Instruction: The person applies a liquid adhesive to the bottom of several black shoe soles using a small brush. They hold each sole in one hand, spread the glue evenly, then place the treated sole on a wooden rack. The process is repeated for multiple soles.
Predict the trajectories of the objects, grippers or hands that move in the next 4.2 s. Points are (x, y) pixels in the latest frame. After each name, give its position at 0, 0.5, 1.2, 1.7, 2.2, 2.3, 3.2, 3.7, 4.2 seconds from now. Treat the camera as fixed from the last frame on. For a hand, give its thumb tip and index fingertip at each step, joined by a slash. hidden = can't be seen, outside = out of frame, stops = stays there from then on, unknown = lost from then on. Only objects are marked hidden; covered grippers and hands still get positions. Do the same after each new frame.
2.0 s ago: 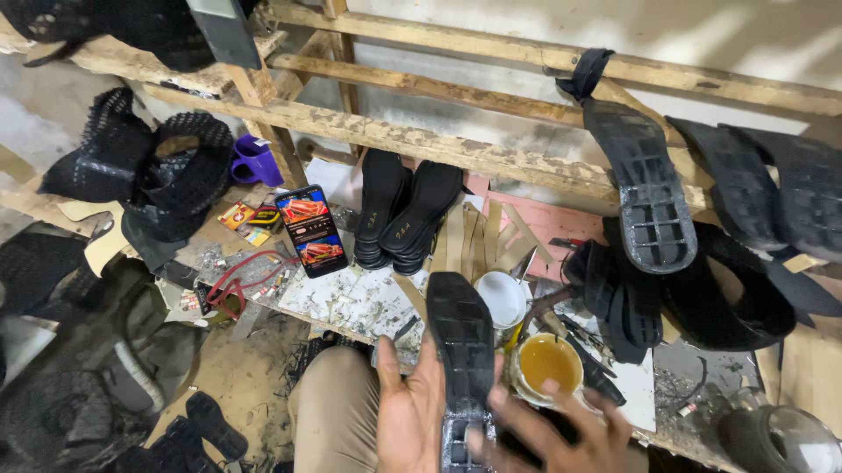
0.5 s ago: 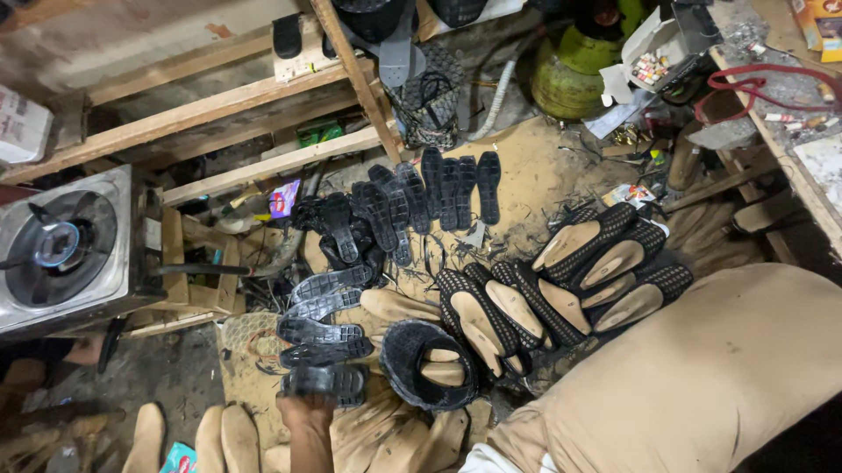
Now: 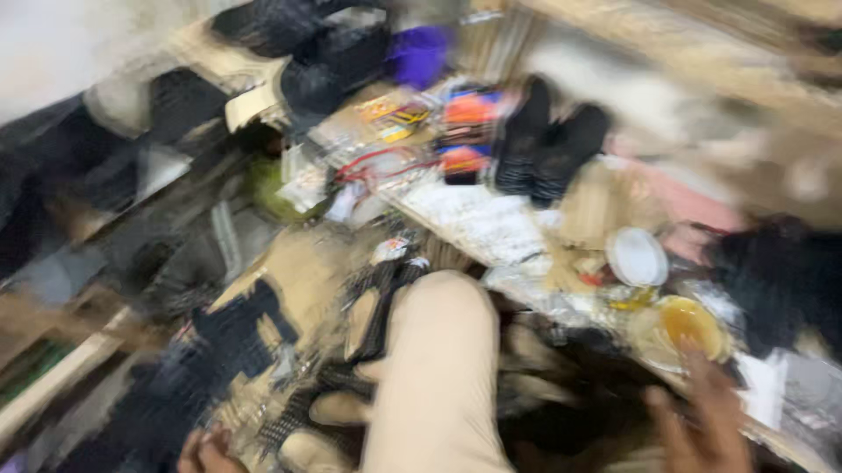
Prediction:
black rubber shoe sole: (817, 311) (817, 311) (808, 357) (764, 365) (593, 344) (599, 332) (615, 338) (642, 329) (657, 319)
left hand: (191, 434)/(196, 422) (526, 324)/(526, 314) (619, 392)/(616, 370) (719, 397)/(724, 362) (590, 373)/(581, 325) (591, 372)/(580, 320) (602, 355)/(601, 313) (621, 355)/(614, 314) (638, 343)/(625, 296)
right hand: (657, 392)/(687, 343) (776, 365)/outside (828, 391)/outside (767, 424)/outside (652, 379)/(675, 327) (655, 373)/(672, 324) (686, 390)/(678, 378) (679, 392)/(703, 378) (682, 422)/(718, 425)

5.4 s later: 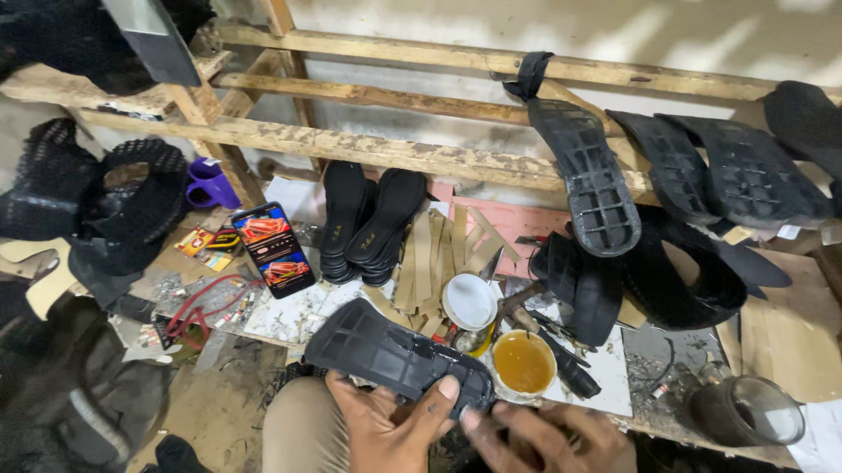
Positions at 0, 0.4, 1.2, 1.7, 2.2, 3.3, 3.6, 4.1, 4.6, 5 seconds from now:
black rubber shoe sole: (399, 359) (434, 327) (428, 411) (432, 414) (477, 436) (452, 415) (463, 403) (464, 399) (444, 393) (442, 382)
left hand: (442, 383)/(365, 341) (418, 402)/(375, 337) (426, 393)/(410, 352) (441, 436)/(431, 389) (468, 450)/(476, 409) (447, 451)/(449, 404) (469, 460)/(473, 405) (469, 448)/(465, 387) (466, 444)/(445, 364) (466, 431)/(446, 355)
right hand: (507, 425)/(484, 420) (537, 400)/(541, 381) (502, 427)/(474, 435) (510, 420)/(524, 365) (527, 431)/(496, 413) (545, 400)/(541, 406) (525, 425)/(496, 414) (535, 431)/(521, 421) (539, 418)/(510, 409) (531, 405)/(490, 389)

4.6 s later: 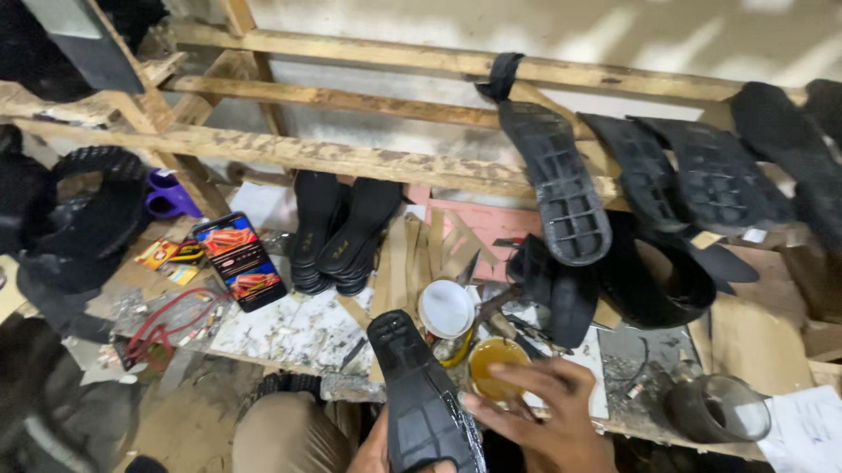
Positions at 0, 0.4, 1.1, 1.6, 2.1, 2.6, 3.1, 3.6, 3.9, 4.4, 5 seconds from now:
black rubber shoe sole: (421, 401) (418, 390) (382, 373) (362, 347) (396, 395) (423, 418) (429, 396) (405, 392) (414, 403) (447, 410) (433, 384)
left hand: (443, 452)/(422, 370) (442, 439)/(422, 361) (428, 394)/(383, 336) (393, 394)/(362, 330) (397, 382)/(385, 341) (416, 397)/(413, 346) (428, 435)/(419, 363) (405, 419)/(399, 362) (416, 436)/(405, 377) (431, 435)/(444, 372) (356, 395)/(427, 372)
right hand: (516, 421)/(486, 415) (507, 410)/(465, 397) (467, 445)/(461, 436) (472, 425)/(465, 392) (522, 410)/(513, 369) (492, 439)/(476, 407) (505, 432)/(466, 417) (505, 458)/(461, 437) (508, 405)/(509, 375) (515, 414)/(458, 396) (481, 414)/(430, 394)

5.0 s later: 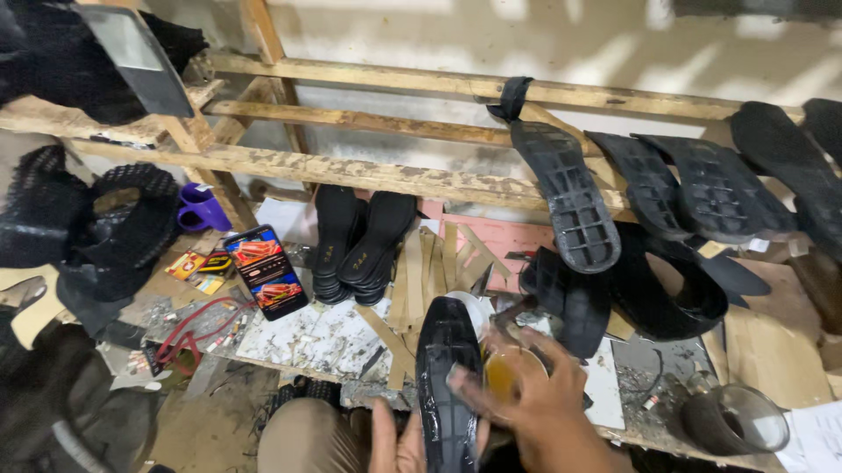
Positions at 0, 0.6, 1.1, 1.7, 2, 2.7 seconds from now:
black rubber shoe sole: (449, 392) (383, 393) (515, 305) hidden hidden hidden
left hand: (374, 402)/(443, 380) (308, 404)/(350, 350) (401, 358)/(479, 284) (388, 381)/(392, 373) (377, 388)/(384, 379) (353, 418)/(363, 399)
right hand: (496, 420)/(448, 398) (446, 451)/(438, 418) (608, 412)/(663, 378) (647, 293)/(703, 219) (565, 250)/(579, 176) unknown

